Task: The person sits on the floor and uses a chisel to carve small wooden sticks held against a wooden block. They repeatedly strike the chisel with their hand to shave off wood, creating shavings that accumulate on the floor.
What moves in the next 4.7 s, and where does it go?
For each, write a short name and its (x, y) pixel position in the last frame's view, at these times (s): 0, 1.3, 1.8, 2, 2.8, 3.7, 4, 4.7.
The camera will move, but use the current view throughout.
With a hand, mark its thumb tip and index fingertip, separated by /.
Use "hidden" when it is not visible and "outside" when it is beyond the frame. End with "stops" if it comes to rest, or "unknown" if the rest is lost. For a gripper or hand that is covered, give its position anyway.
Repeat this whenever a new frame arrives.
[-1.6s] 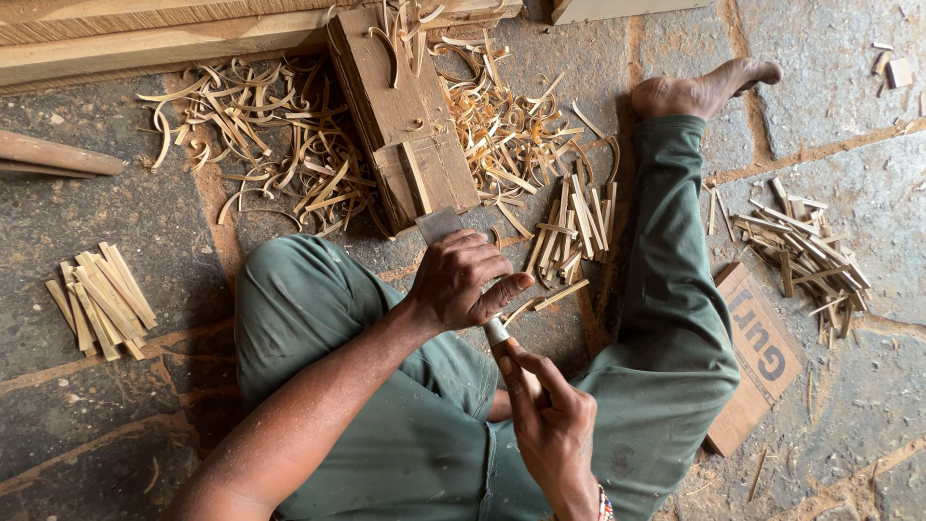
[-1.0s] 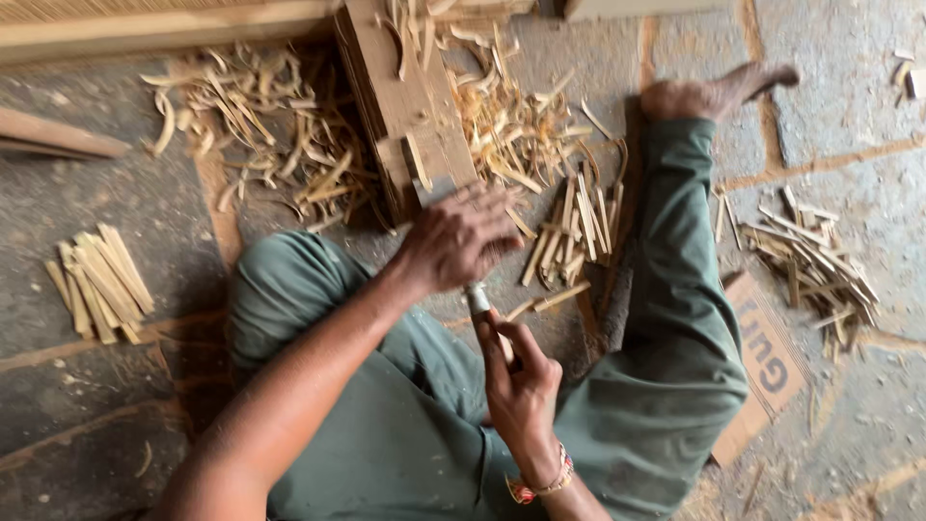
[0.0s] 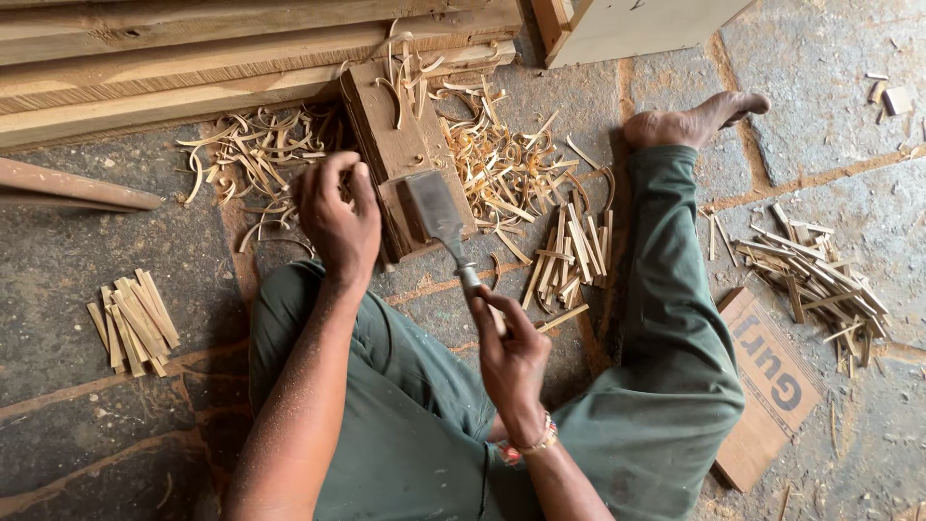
wide chisel with wooden handle: (463, 265) (478, 326) (478, 278) (490, 335) (457, 269) (487, 262) (489, 262) (493, 272)
left hand: (363, 163)/(356, 158) (509, 307)/(512, 274) (505, 276)/(498, 251) (528, 332)/(495, 320) (493, 242)/(505, 209) (412, 211)/(409, 216) (413, 210)/(411, 222) (411, 191)/(405, 207)
right hand: (480, 304)/(482, 292) (491, 362)/(491, 361) (493, 322)/(492, 306) (517, 381)/(518, 358) (475, 300)/(473, 298) (505, 307)/(502, 294) (507, 307)/(507, 293) (513, 319)/(515, 302)

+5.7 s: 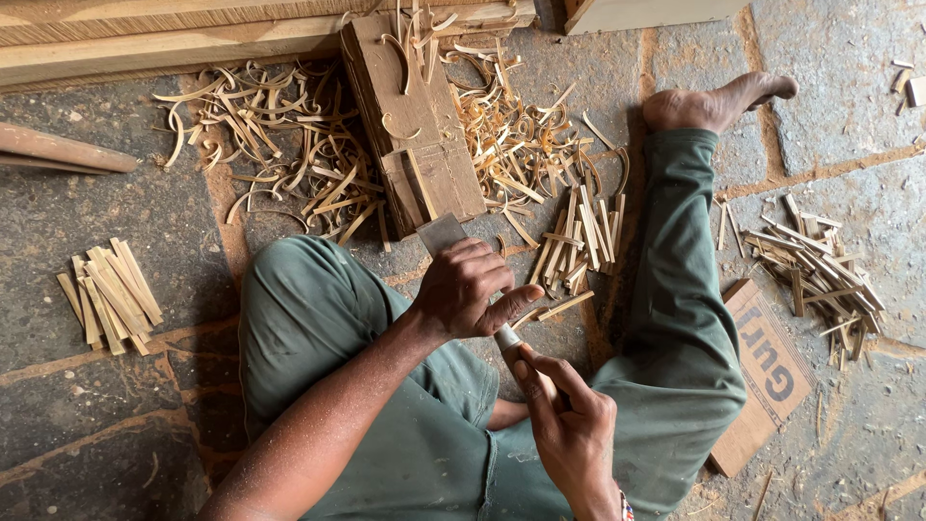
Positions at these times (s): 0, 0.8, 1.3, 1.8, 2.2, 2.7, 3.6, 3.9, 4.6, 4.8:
wide chisel with wooden handle: (496, 321) (475, 293) (465, 251) (500, 317) (487, 301) (462, 247) (479, 281) (462, 247) (499, 270) (497, 271)
left hand: (539, 298)/(493, 298) (513, 273)/(509, 206) (500, 225)/(500, 193) (537, 300)/(505, 293) (528, 276)/(527, 248) (501, 212)/(515, 172) (516, 265)/(525, 227) (504, 213)/(511, 166) (417, 182)/(409, 187) (426, 187)/(420, 188)
right hand: (526, 372)/(526, 351) (494, 342)/(497, 332) (486, 296)/(485, 285) (527, 371)/(529, 347) (505, 354)/(507, 348) (481, 294)/(481, 290) (490, 312)/(492, 316) (479, 294)/(481, 292) (516, 322)/(521, 308) (513, 321)/(518, 307)

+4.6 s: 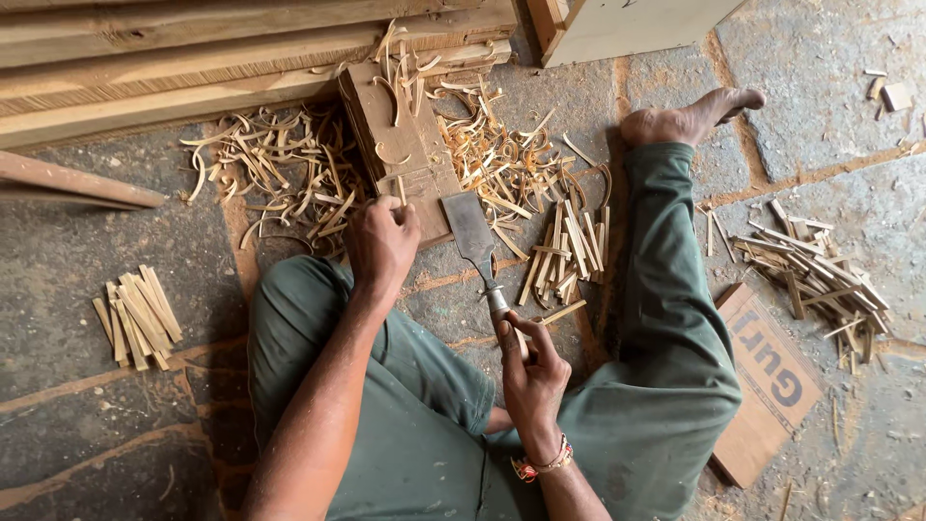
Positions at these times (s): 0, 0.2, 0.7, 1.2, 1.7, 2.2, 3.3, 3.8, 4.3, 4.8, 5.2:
wide chisel with wooden handle: (489, 281) (488, 281) (488, 282) (488, 284) (487, 283) (491, 282) (470, 295) (452, 257) (478, 254) (481, 260) (480, 262)
small flat wooden stick: (401, 197) (416, 190) (406, 200) (399, 188) (409, 198) hidden (414, 197) (414, 197) (414, 197) (399, 196) (424, 209)
left hand: (410, 203)/(404, 208) (418, 206)/(413, 208) (406, 199)/(405, 206) (412, 200)/(404, 195) (417, 209)/(409, 211) (438, 183)/(431, 198) (503, 265)/(508, 235) (496, 217)/(497, 186) (399, 196)/(392, 195) (404, 207)/(400, 214) (438, 214)/(431, 201)
right hand: (507, 329)/(512, 316) (505, 328)/(510, 315) (504, 327)/(507, 316) (504, 328)/(506, 317) (503, 330)/(506, 317) (507, 328)/(510, 313) (485, 339)/(485, 339) (463, 294)/(462, 292) (494, 295)/(491, 286) (492, 301)/(495, 295) (490, 303)/(491, 300)

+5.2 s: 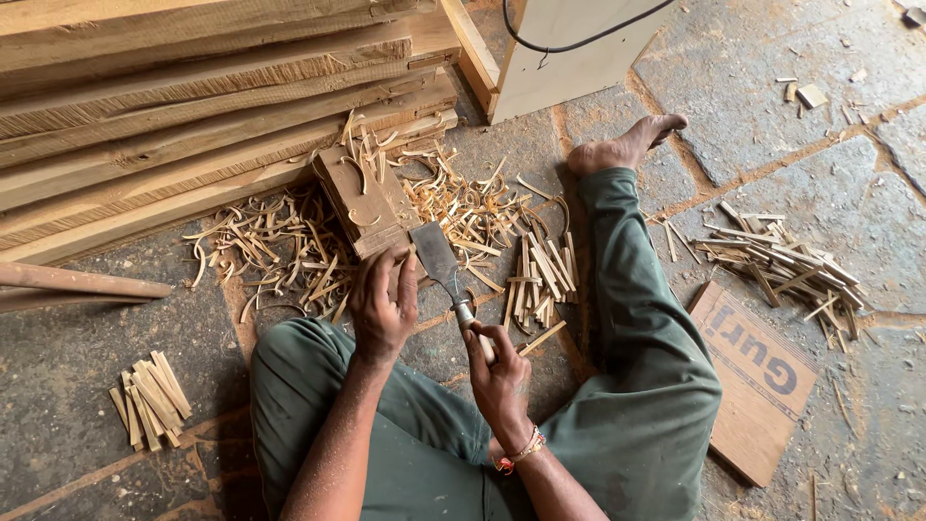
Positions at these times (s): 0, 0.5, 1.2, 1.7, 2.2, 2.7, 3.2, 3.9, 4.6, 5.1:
wide chisel with wooden handle: (457, 300) (459, 300) (463, 298) (466, 353) (462, 357) (434, 306) (466, 335) (437, 302) (460, 350) (446, 309)
left hand: (408, 262)/(401, 251) (394, 264)/(396, 270) (391, 242)/(386, 253) (493, 326)/(464, 335) (491, 323)/(486, 314) (462, 276)/(468, 253) (489, 316)/(488, 298) (472, 276)/(474, 247) (485, 318)/(488, 285) (466, 279)/(473, 258)
right hand: (472, 335)/(474, 333) (475, 336)/(475, 334) (475, 337)/(482, 323) (491, 396)/(492, 375) (485, 399)/(484, 393) (453, 347)/(457, 350) (496, 376)/(493, 356) (457, 341)/(459, 344) (484, 390)/(485, 387) (469, 342)/(467, 335)

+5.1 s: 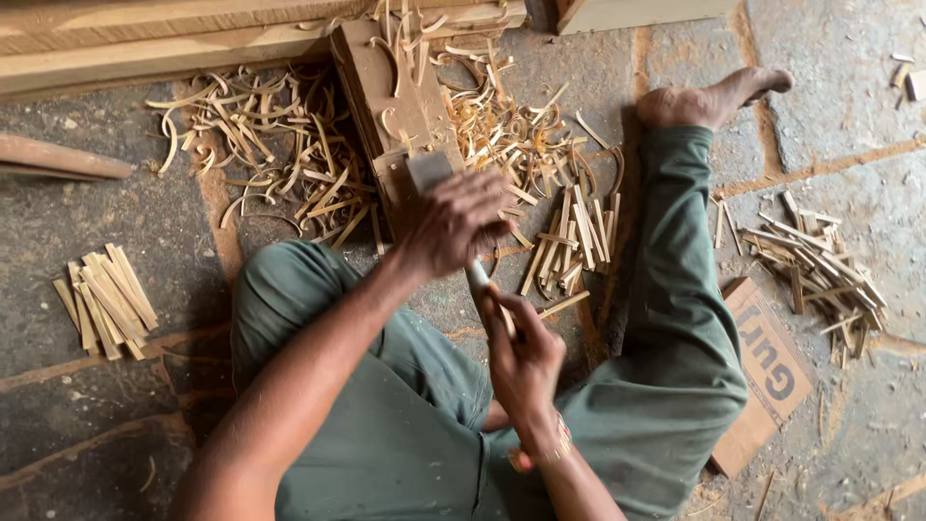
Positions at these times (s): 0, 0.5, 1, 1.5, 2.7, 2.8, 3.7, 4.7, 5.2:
wide chisel with wooden handle: (470, 260) (469, 280) (493, 235) (491, 244) (467, 257) (466, 258) (447, 254) (430, 247) (443, 250)
small flat wooden stick: (417, 179) (417, 179) (417, 179) (419, 179) (242, 236) (126, 253) hidden hidden hidden
small flat wooden stick: hidden hidden hidden hidden hidden hidden hidden (561, 281) (563, 337)
left hand: (503, 233)/(506, 203) (507, 247)/(510, 212) (427, 192)/(418, 183) (423, 197)/(411, 200) (263, 274)/(255, 265) (150, 271)/(142, 267) (465, 261)/(463, 250) (559, 296)/(558, 276) (558, 335)/(585, 313)
right hand: (492, 307)/(491, 297) (487, 319)/(485, 320) (506, 285)/(502, 272) (501, 290)/(502, 283) (469, 299)/(483, 289) (469, 299)/(485, 288) (441, 312)/(463, 292) (420, 315)/(431, 299) (438, 317)/(453, 298)

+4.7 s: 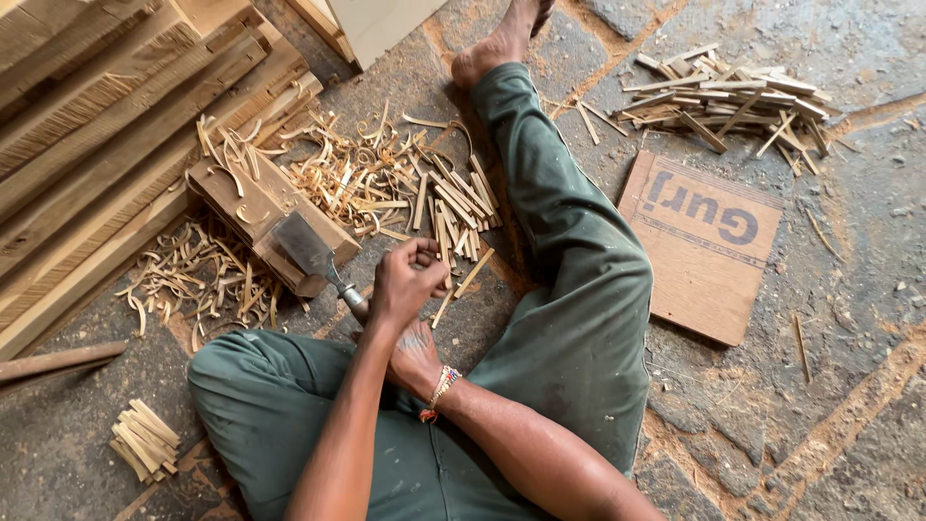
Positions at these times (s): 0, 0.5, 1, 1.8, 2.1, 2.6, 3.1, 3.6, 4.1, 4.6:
wide chisel with wooden handle: (342, 285) (346, 282) (381, 270) (381, 262) (380, 261) (379, 259) (393, 291) (391, 315) stops
small flat wooden stick: (441, 253) (386, 300) (216, 288) (306, 256) (296, 250) stops
left hand: (443, 266)/(440, 251) (389, 300)/(389, 272) (224, 289)/(224, 276) (324, 274)/(306, 254) (323, 266)/(296, 245) (330, 255)/(303, 238) (390, 290)/(387, 252) (402, 286)/(382, 302) (399, 283)/(379, 301) (385, 276)/(403, 266)
right hand: (360, 341)/(369, 324) (370, 335)/(379, 314) (385, 312)/(403, 291) (391, 306)/(411, 285) (391, 307)/(411, 285) (393, 303)/(410, 281) (418, 327)/(417, 296) (423, 355)/(422, 328) (424, 355)/(424, 328) (422, 354)/(421, 340)

